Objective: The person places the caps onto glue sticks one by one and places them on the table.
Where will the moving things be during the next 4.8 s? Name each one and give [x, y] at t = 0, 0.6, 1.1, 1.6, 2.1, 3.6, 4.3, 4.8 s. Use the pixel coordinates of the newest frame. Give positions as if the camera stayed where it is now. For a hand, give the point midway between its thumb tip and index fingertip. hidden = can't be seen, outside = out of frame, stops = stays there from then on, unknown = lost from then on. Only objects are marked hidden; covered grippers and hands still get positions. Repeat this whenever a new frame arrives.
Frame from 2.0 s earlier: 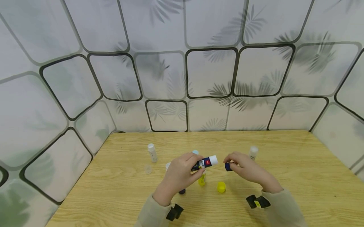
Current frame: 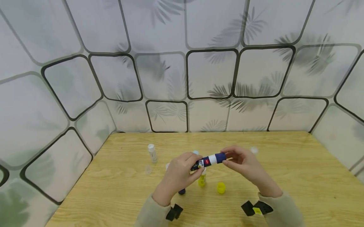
dark blue glue stick: [204, 163] [206, 164] [206, 164] [207, 164] [206, 164] [214, 158] [229, 152] [233, 157]
dark blue cap: [221, 157] [218, 161] [218, 161] [217, 160] [217, 158] [225, 148] [235, 143] [236, 148]
right hand: [221, 156] [219, 160] [219, 160] [219, 159] [217, 157] [222, 147] [232, 143] [234, 147]

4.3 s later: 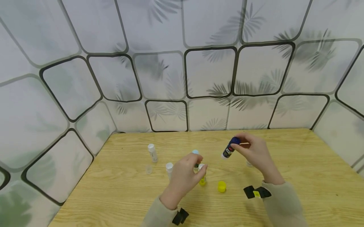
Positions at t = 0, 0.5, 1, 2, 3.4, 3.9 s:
dark blue glue stick: [229, 151] [233, 155] stops
dark blue cap: [235, 142] [236, 147] stops
right hand: [232, 141] [233, 146] [234, 148] [234, 148] [241, 142] [227, 149]

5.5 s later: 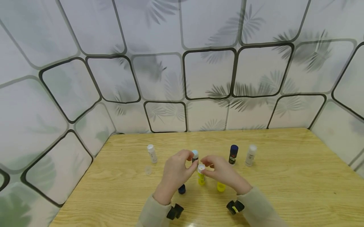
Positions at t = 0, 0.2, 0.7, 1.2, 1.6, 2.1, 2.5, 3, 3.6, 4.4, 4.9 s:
yellow glue stick: [201, 176] [201, 176] [201, 178] [200, 179] [200, 179] [201, 175] [204, 169] [206, 166] stops
left hand: [196, 160] [196, 160] [195, 162] [194, 163] [194, 163] [195, 163] [196, 163] [197, 164] [199, 164] [204, 164] [205, 166]
right hand: [200, 167] [200, 168] [198, 171] [198, 173] [198, 173] [200, 169] [204, 163] [208, 160] stops

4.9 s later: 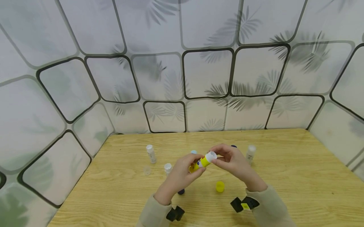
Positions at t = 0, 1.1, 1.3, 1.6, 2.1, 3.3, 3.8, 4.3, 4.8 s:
yellow cap: [220, 187] [220, 187] [220, 187] [220, 187] [220, 184] [219, 176] [220, 169] [224, 163] [228, 157]
left hand: [205, 163] [200, 161] stops
right hand: [210, 156] [221, 159] [220, 163] [216, 173] [215, 186] [216, 176] [217, 169] [220, 163] [223, 157]

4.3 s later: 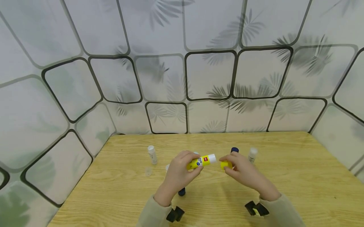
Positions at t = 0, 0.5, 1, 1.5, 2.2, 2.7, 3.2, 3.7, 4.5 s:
yellow cap: [226, 165] [230, 159] [229, 155] [226, 153] [221, 156] [220, 157] [219, 159] stops
right hand: [222, 164] [225, 159] [228, 154] [226, 150] [221, 155] [220, 156] [219, 158] stops

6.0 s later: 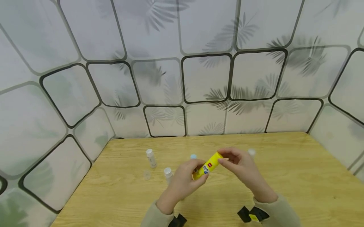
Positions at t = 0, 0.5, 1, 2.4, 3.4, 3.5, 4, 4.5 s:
yellow glue stick: [205, 169] [204, 168] [204, 168] [213, 162] stops
yellow cap: [217, 158] [208, 155] [210, 155] [214, 153] stops
right hand: [218, 155] [210, 152] [208, 154] [213, 153] [212, 154] [213, 154] [213, 153] [215, 151]

